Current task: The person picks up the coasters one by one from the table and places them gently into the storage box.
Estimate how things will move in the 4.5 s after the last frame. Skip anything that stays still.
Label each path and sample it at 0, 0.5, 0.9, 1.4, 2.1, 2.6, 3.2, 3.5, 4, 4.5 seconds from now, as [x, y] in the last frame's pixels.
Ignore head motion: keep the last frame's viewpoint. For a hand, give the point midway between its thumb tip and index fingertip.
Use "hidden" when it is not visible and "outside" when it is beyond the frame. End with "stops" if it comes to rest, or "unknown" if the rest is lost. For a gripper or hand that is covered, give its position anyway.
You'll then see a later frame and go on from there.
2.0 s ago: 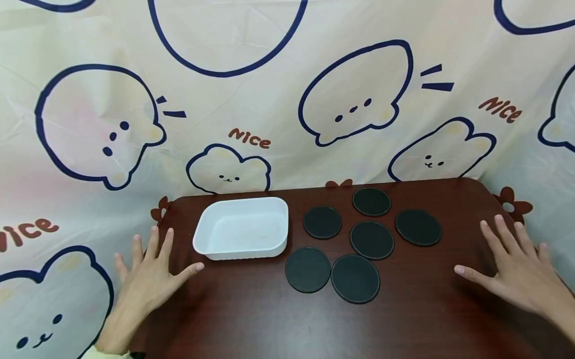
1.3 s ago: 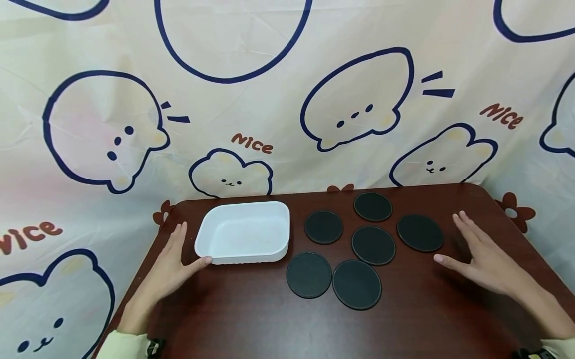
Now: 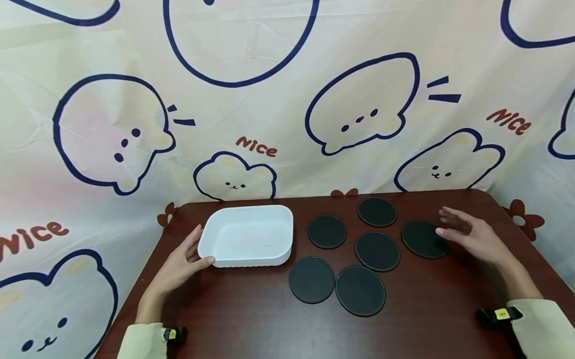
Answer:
right hand: [433, 218] [432, 220] [424, 227] [419, 232] [418, 232] [426, 228] [428, 229] [431, 228] [429, 223] [426, 221]

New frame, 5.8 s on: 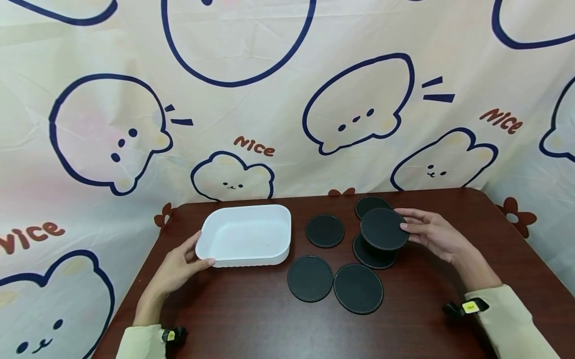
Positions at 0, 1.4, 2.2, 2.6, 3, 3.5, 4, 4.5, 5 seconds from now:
round black coaster: [385, 229] [349, 224] [324, 224] [304, 227] [291, 225] [272, 226] [262, 229] [256, 234] [257, 232]
right hand: [392, 216] [357, 213] [333, 212] [314, 213] [300, 213] [282, 215] [271, 216] [263, 220] [263, 217]

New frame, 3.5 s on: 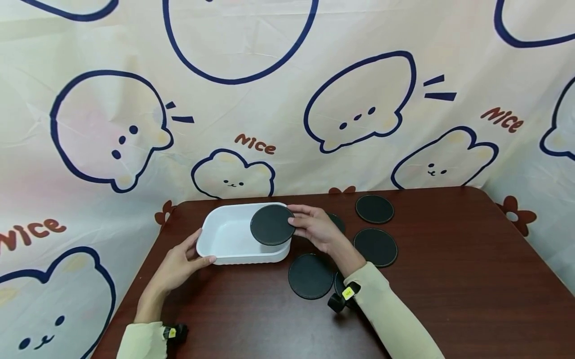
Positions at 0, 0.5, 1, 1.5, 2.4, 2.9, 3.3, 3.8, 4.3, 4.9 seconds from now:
round black coaster: [273, 224] [263, 227] [257, 232] [258, 230] [266, 238] stops
right hand: [283, 213] [272, 214] [263, 218] [264, 215] [277, 210] [298, 206] [317, 202] [342, 199] [368, 195] [382, 192]

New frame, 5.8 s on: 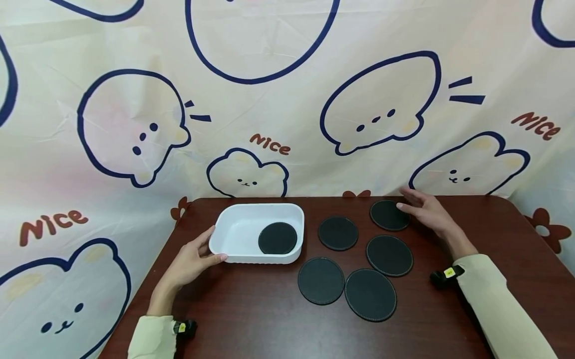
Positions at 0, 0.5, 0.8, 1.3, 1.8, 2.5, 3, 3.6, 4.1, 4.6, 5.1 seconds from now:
round black coaster: [390, 215] [390, 215] [392, 216] [395, 215] [395, 213] [390, 208] [386, 210] [381, 215] [373, 220] [363, 223] [349, 226]
right hand: [393, 195] [385, 208] [389, 206] [395, 205] [400, 202] [397, 199] [393, 201] [391, 205] [382, 209] [372, 213] [357, 215]

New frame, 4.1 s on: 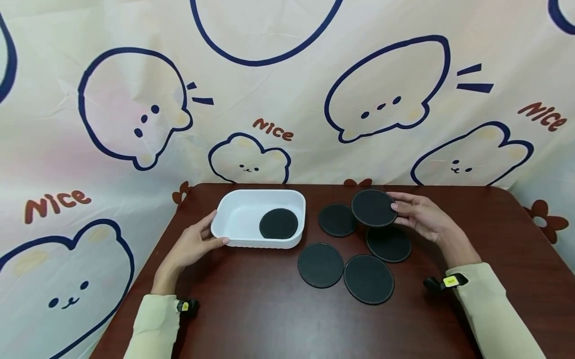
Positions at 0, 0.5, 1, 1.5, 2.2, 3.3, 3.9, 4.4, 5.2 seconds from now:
round black coaster: [375, 208] [365, 211] [350, 214] [339, 214] [317, 212] [304, 211] [296, 208] [285, 208] [282, 212]
right hand: [384, 199] [373, 202] [358, 204] [347, 202] [327, 201] [314, 200] [306, 199] [298, 198] [285, 202]

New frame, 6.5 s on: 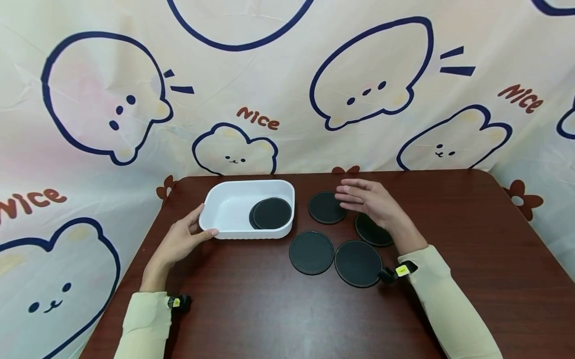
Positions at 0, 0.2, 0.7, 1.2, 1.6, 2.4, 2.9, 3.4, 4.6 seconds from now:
right hand: [337, 184] [347, 186] [369, 188] [393, 191] [399, 195] [379, 205] [373, 216] [374, 220] [384, 212]

